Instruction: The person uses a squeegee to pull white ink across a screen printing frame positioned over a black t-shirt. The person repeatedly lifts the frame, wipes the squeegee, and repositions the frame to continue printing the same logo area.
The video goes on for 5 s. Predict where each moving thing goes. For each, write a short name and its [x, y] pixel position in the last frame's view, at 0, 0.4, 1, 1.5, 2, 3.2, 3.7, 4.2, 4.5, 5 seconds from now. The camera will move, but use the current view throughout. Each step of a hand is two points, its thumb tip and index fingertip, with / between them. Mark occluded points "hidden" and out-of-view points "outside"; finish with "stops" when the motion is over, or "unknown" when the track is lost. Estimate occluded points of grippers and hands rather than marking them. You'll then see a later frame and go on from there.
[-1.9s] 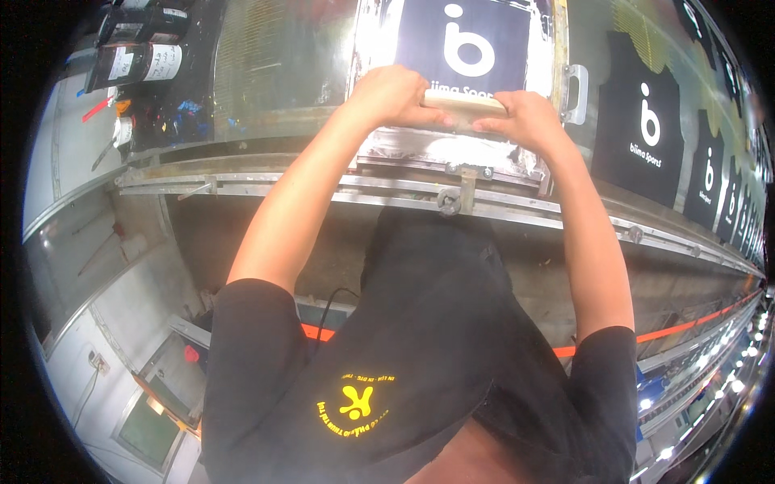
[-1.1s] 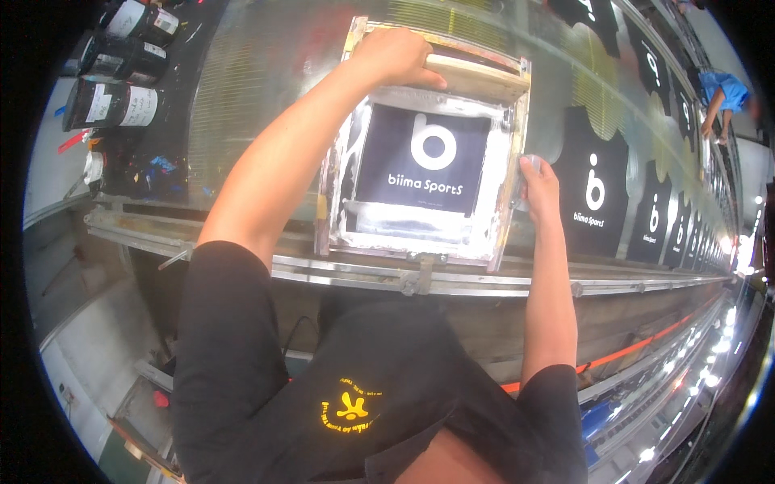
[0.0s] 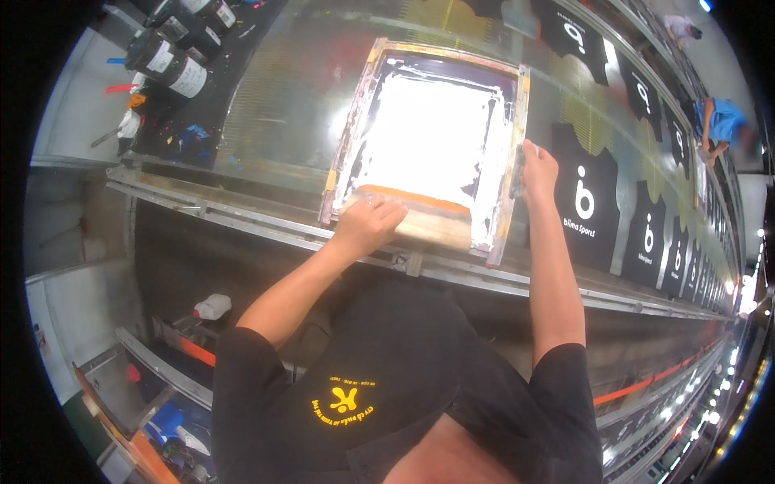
wooden squeegee: [409, 220] [414, 205] [481, 200] [466, 188] [462, 185] [557, 260] [511, 269] [510, 292] [506, 283] [504, 287]
screen printing frame: [430, 145] [448, 134] [564, 202] [559, 208] [546, 184] [562, 225] [520, 244] [527, 265] [521, 265] [514, 258]
left hand: [393, 228]/[401, 214] [397, 212]/[387, 200] [458, 173]/[457, 183] [459, 153]/[466, 184] [452, 150]/[462, 180] [549, 240]/[558, 269] [516, 246]/[517, 280] [515, 270]/[506, 297] [512, 261]/[498, 290] [510, 267]/[501, 292]
right hand: [526, 142]/[521, 147] [548, 142]/[551, 143] [652, 301]/[652, 298] [671, 287]/[676, 301] [667, 235]/[689, 247] [636, 391]/[688, 424] [593, 332]/[613, 343] [597, 341]/[625, 350] [588, 349]/[607, 369] [572, 324]/[591, 344]

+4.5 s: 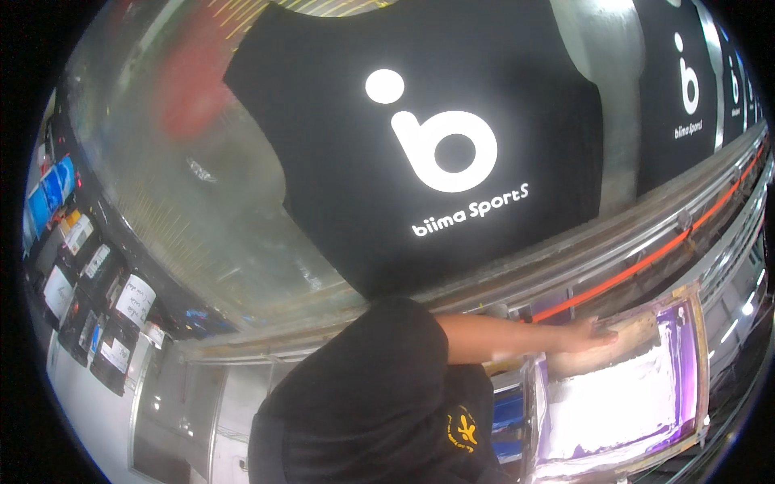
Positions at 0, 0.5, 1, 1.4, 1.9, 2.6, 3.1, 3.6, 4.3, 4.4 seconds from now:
wooden squeegee: [603, 345] [600, 355] [600, 349] [604, 285] [636, 361] [572, 389] [531, 415] [548, 384] [555, 376] [557, 371]
screen printing frame: [618, 393] [610, 391] [605, 390] [616, 350] [596, 392] [533, 396] [486, 412] [501, 381] [493, 353] [494, 354]
left hand: [616, 341]/[594, 317] [611, 344]/[597, 330] [616, 341]/[600, 314] [621, 275]/[613, 271] [658, 394]/[658, 345] [592, 393]/[572, 382] [548, 418]/[532, 406] [559, 390]/[546, 381] [565, 385]/[554, 372] [569, 380]/[557, 366]
right hand: outside/[627, 483] outside/[621, 483] [610, 478]/[620, 474] [597, 446]/[606, 442] [545, 466]/[553, 460] [485, 439]/[486, 434] [430, 449]/[429, 446] [455, 414]/[453, 411] [458, 397]/[453, 394] [457, 398]/[453, 394]

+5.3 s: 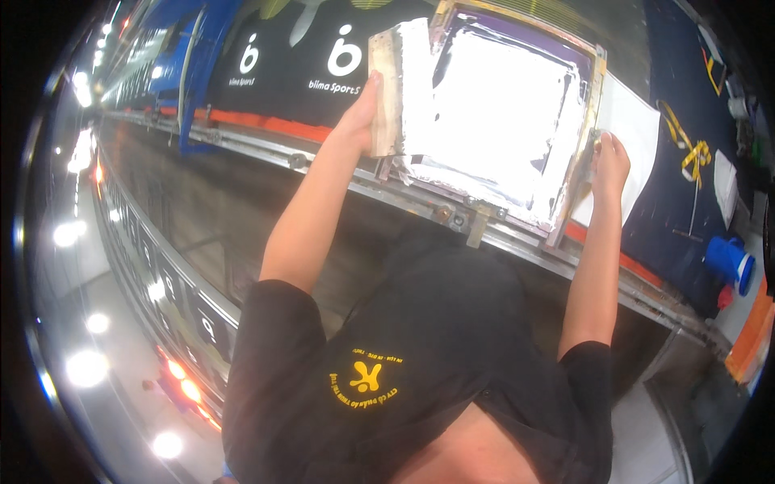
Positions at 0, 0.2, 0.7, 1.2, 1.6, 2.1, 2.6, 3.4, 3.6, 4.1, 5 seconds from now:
wooden squeegee: [397, 91] [380, 89] [361, 116] [380, 116] [427, 70] [503, 118] [586, 128] [556, 155] [617, 210] [582, 300] [560, 297]
screen printing frame: [499, 119] [506, 109] [504, 106] [502, 109] [501, 115] [495, 117] [495, 117] [486, 115] [478, 106] [494, 92] [484, 97]
left hand: [378, 71]/[411, 84] [352, 71]/[390, 78] [343, 103]/[351, 121] [364, 101]/[373, 119] [434, 63]/[420, 82] [496, 128]/[475, 94] [389, 129]/[395, 139] [402, 150]/[410, 160] [402, 149]/[407, 160] [414, 118]/[427, 140] [404, 119]/[425, 139]
right hand: [604, 132]/[603, 131] [606, 131]/[606, 129] [603, 130]/[610, 128] [602, 131]/[607, 130] [606, 134]/[610, 132] [519, 139]/[534, 104] [556, 164]/[576, 155] [520, 198]/[540, 189] [560, 232]/[597, 219] [546, 302]/[574, 286] [516, 304]/[546, 294]

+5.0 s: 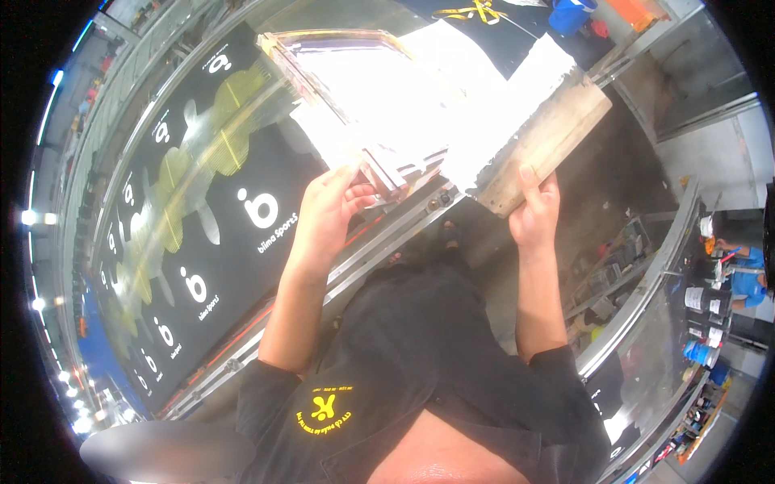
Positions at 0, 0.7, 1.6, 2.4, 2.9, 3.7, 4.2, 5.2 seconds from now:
wooden squeegee: [533, 131] [509, 116] [485, 108] [466, 85] [483, 74] [451, 91] [446, 82] [380, 115]
screen printing frame: [369, 103] [372, 98] [365, 102] [367, 104] [376, 103] [372, 108] [374, 105] [394, 106]
left hand: [348, 161]/[370, 165] [349, 158]/[369, 159] [354, 168]/[372, 171] [356, 176]/[374, 181] [358, 178]/[375, 180] [356, 172]/[377, 175] [347, 179]/[374, 179] [359, 149]/[316, 130]
right hand: [526, 165]/[528, 144] [503, 145]/[502, 128] [489, 120]/[482, 109] [465, 140]/[471, 115] [492, 87]/[491, 76] [453, 105]/[450, 102] [457, 88]/[449, 90] [412, 106]/[401, 97]

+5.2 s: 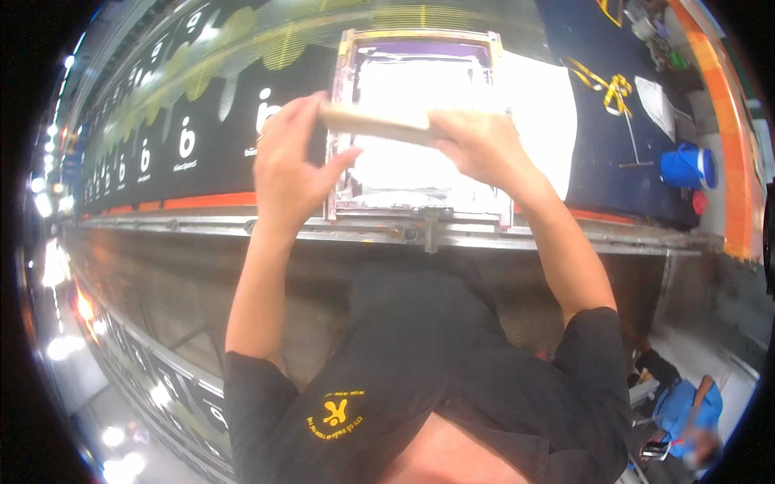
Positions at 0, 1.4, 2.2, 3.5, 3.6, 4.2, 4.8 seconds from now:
wooden squeegee: [400, 126] [304, 132] [394, 43] [388, 58] [388, 59] [396, 52] [423, 51]
screen printing frame: [420, 127] [421, 118] [413, 128] [413, 129] [414, 130] [414, 123] [412, 114]
left hand: [350, 149]/[320, 106] [281, 131]/[310, 129] [387, 39]/[362, 39] [384, 49]/[352, 47] [382, 55]/[352, 51] [396, 57]/[355, 50] [416, 59]/[393, 47]
right hand: [438, 140]/[435, 123] [522, 107]/[524, 103] [510, 114]/[519, 114] [512, 114]/[521, 113] [513, 114]/[522, 113] [510, 108]/[520, 108] [506, 97]/[529, 89]

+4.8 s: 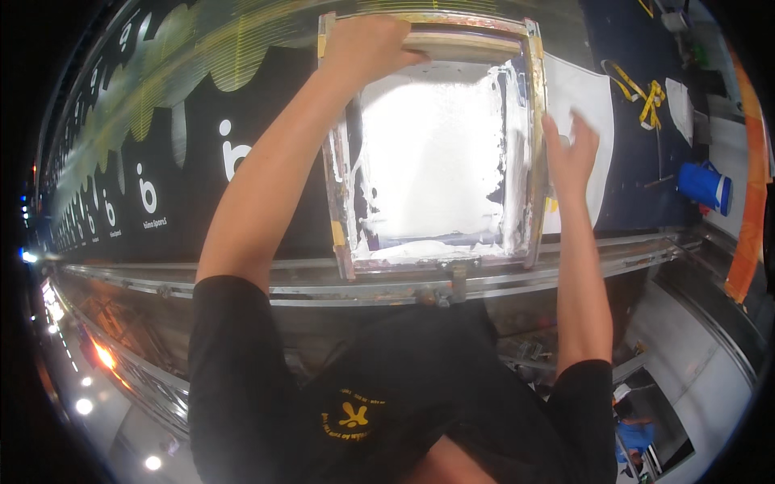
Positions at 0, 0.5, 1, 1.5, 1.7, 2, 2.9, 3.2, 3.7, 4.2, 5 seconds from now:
wooden squeegee: [438, 48] [432, 79] [438, 231] [444, 44] [446, 79] [446, 220] [446, 158] [449, 52] [444, 106] [409, 237] [235, 143]
screen printing frame: [434, 148] [434, 148] [434, 148] [434, 148] [434, 148] [434, 148] [434, 148] [433, 139] [441, 157] [405, 156] [247, 165]
left hand: [431, 62]/[394, 42] [427, 96]/[391, 81] [414, 236]/[400, 234] [438, 64]/[404, 48] [441, 94]/[407, 78] [424, 227]/[410, 218] [437, 181]/[412, 151] [439, 67]/[415, 50] [435, 126]/[427, 105] [371, 252]/[393, 228] [221, 158]/[229, 143]
right hand: [546, 119]/[572, 109] [455, 93]/[481, 80] [475, 233]/[480, 230] [464, 61]/[492, 54] [468, 90]/[497, 87] [478, 225]/[493, 221] [566, 125]/[569, 121] [551, 130]/[549, 132] [570, 117]/[565, 128] [555, 101]/[552, 95] [347, 129]/[366, 119]

